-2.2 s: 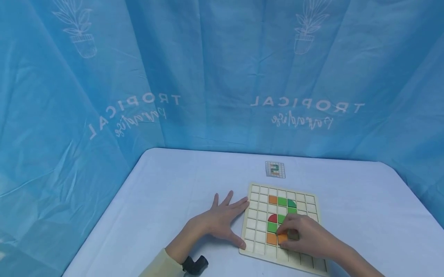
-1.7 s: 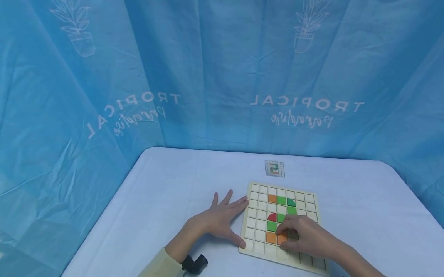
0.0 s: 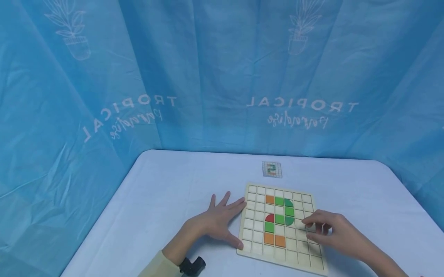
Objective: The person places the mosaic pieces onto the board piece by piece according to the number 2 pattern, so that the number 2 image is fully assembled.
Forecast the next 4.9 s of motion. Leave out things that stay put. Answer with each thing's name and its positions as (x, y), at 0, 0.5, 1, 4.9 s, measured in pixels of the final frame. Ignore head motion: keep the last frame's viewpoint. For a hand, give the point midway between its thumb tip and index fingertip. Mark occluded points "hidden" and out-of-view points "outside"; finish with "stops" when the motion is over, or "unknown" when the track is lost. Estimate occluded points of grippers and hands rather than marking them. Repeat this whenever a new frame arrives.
right hand: (298, 228) (312, 227) (328, 230) unknown

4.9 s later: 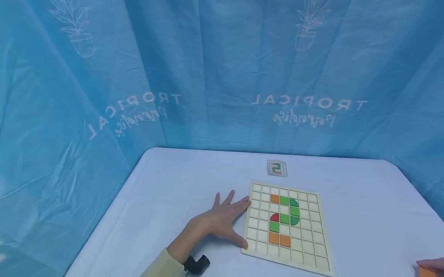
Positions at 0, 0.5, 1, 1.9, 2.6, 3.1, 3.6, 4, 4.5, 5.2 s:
orange square mosaic tile: hidden (408, 261) (393, 253) (361, 242) (340, 236) (330, 237) (318, 237) (306, 240) (298, 244) (296, 243)

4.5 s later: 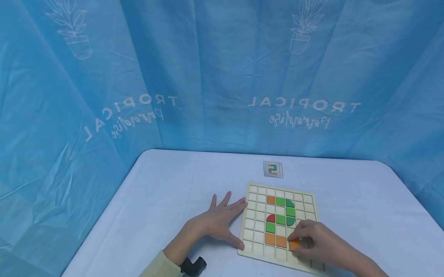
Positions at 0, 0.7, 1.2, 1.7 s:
right hand: (284, 245) (280, 243) (298, 229) (331, 217)

